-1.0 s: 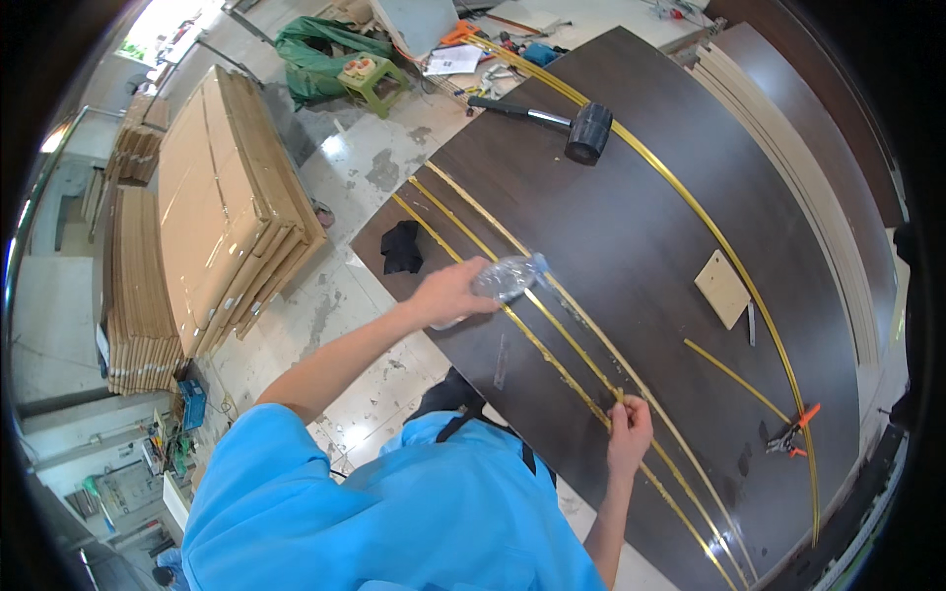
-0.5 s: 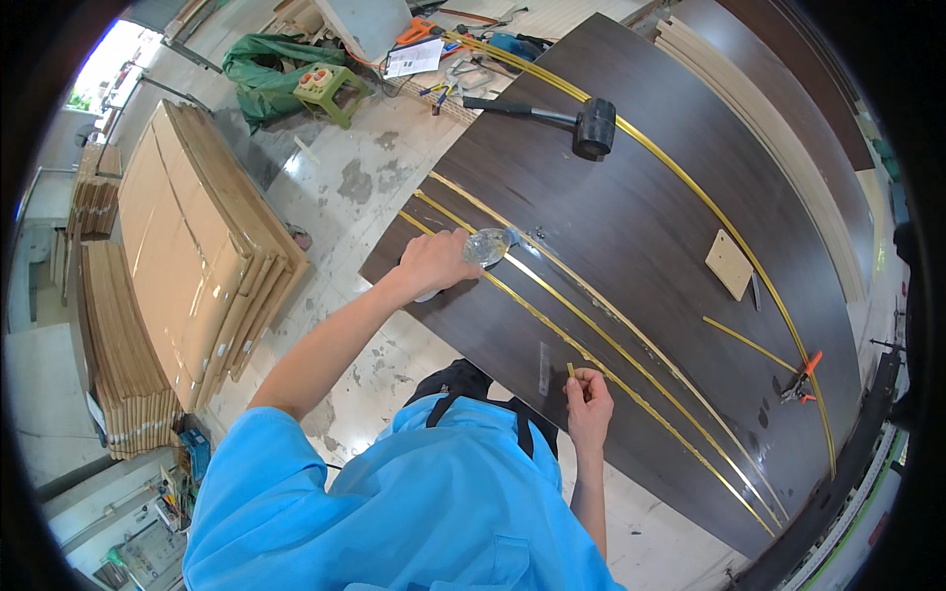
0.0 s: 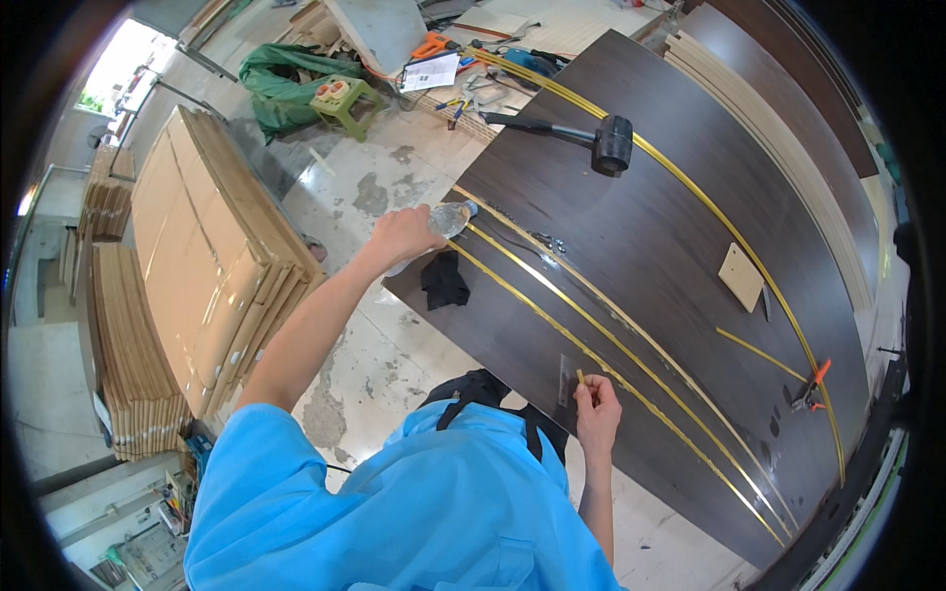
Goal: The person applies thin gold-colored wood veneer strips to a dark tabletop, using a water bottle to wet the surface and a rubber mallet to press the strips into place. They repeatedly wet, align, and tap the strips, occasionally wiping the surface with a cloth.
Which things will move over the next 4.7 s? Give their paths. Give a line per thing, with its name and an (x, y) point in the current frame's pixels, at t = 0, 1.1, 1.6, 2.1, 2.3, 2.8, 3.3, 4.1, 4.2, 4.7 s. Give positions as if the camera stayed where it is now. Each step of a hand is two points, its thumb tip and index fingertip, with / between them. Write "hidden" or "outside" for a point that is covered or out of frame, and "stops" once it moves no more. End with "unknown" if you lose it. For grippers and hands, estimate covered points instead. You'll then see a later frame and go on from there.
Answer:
clear plastic water bottle: (436, 226) (574, 302) (623, 335) (666, 238) (672, 202) stops
short gold trim strip: (582, 381) (642, 408) (655, 416) (666, 409) (668, 395) (604, 246) (532, 162) (517, 148) (529, 154) (538, 162)
left hand: (441, 245)/(422, 218) (544, 310)/(538, 277) (588, 342)/(588, 307) (656, 254)/(650, 217) (673, 223)/(661, 182) (533, 252)/(525, 226) (453, 262)/(442, 252) stops
right hand: (582, 386)/(582, 384) (638, 413)/(638, 412) (654, 421)/(653, 419) (664, 412)/(663, 410) (666, 397)/(664, 394) (604, 254)/(604, 252) (475, 178)/(479, 176) (474, 177)/(476, 176) (481, 183)/(484, 181) (487, 188)/(487, 186)

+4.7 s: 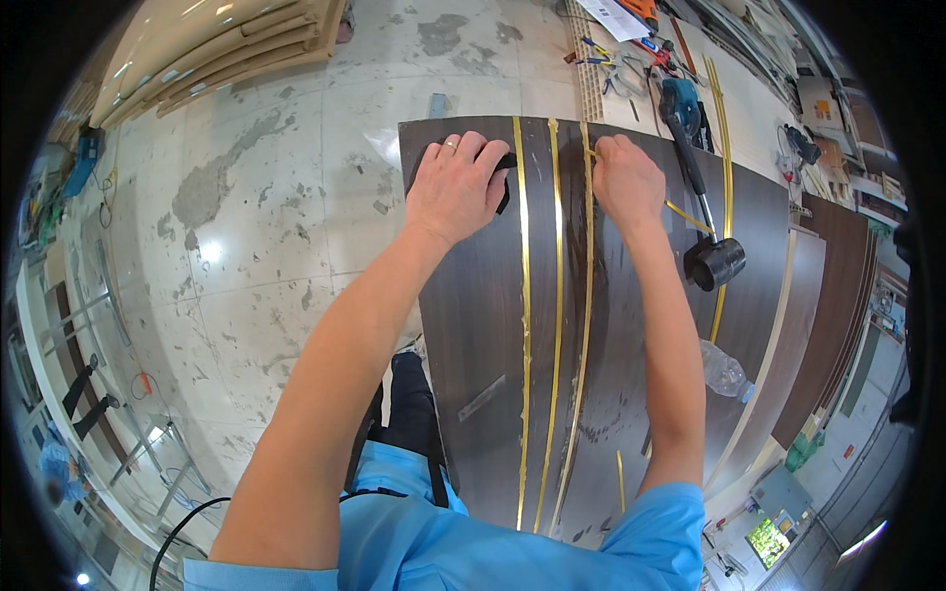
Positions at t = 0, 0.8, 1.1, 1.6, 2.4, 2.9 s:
short gold trim strip: (668, 204) (642, 208) (636, 215) (672, 153) (648, 172) (649, 245)
left hand: (498, 174)/(500, 154) (498, 173)/(499, 153) (499, 174)/(500, 153) (497, 173)/(499, 154) (497, 173)/(499, 153) (477, 164)/(468, 121)
right hand: (601, 160)/(602, 158) (629, 154)/(625, 133) (635, 164)/(624, 137) (610, 138)/(607, 139) (594, 136)/(595, 137) (600, 197)/(601, 197)

